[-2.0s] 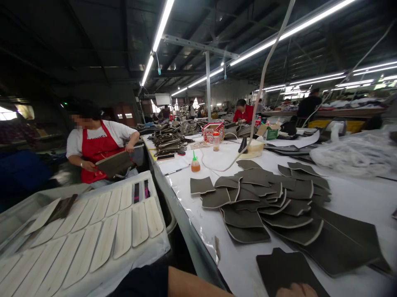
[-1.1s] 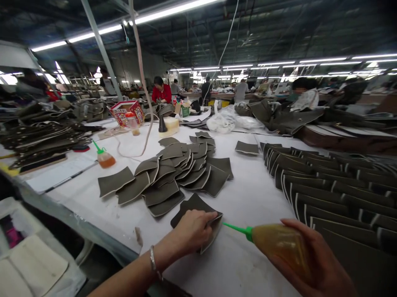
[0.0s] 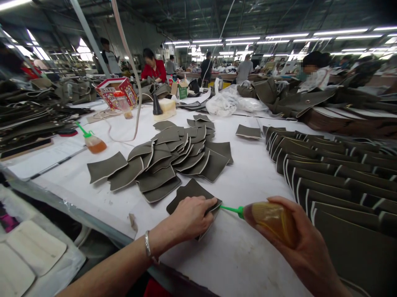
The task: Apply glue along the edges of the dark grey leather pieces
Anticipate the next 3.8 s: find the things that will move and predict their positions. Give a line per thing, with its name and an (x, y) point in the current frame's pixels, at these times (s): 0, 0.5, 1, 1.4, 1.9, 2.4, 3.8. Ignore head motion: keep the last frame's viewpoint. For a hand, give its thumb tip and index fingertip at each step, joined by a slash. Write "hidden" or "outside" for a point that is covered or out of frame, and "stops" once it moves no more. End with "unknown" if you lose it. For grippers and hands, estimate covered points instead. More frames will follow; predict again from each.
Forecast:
amber glue bottle with green nozzle: (270, 220) (269, 221) (266, 231) (259, 242) (265, 240) (265, 234) (272, 226)
right hand: (260, 221)/(269, 202) (261, 223)/(269, 205) (261, 232)/(265, 214) (257, 241)/(260, 222) (259, 241)/(264, 222) (261, 234)/(267, 219) (266, 223)/(276, 210)

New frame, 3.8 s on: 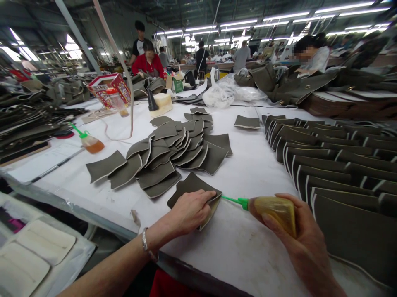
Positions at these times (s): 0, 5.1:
amber glue bottle with green nozzle: (272, 213) (325, 229)
dark grey leather piece: (194, 192) (247, 121)
left hand: (206, 204)/(218, 194) (199, 240)/(203, 214)
right hand: (266, 211)/(276, 198) (343, 226)/(318, 211)

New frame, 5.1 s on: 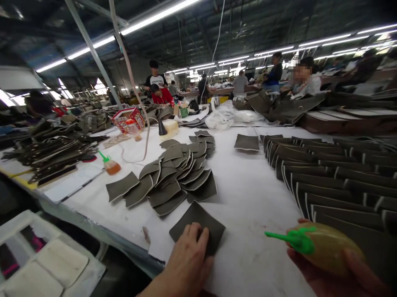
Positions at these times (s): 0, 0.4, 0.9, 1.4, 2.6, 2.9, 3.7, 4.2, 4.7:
amber glue bottle with green nozzle: (323, 247) (321, 240) (300, 236) (298, 235) (262, 232) (262, 229) (263, 229) (262, 238) (262, 242)
dark grey leather piece: (197, 226) (199, 221) (197, 222) (194, 220) (193, 219) (193, 217) stops
left hand: (204, 257)/(208, 232) (199, 257)/(212, 230) (212, 237)/(209, 225) (209, 235)/(212, 227) (204, 228)/(213, 220) (205, 228)/(215, 220) (205, 226)/(216, 219) (207, 229)/(216, 225) (208, 232)/(216, 216)
right hand: (336, 242)/(315, 228) (334, 236)/(316, 226) (308, 233)/(294, 222) (308, 236)/(294, 220) (259, 238)/(263, 216) (260, 236)/(264, 214) (257, 234)/(265, 216) (257, 236)/(263, 218) (258, 241)/(263, 224)

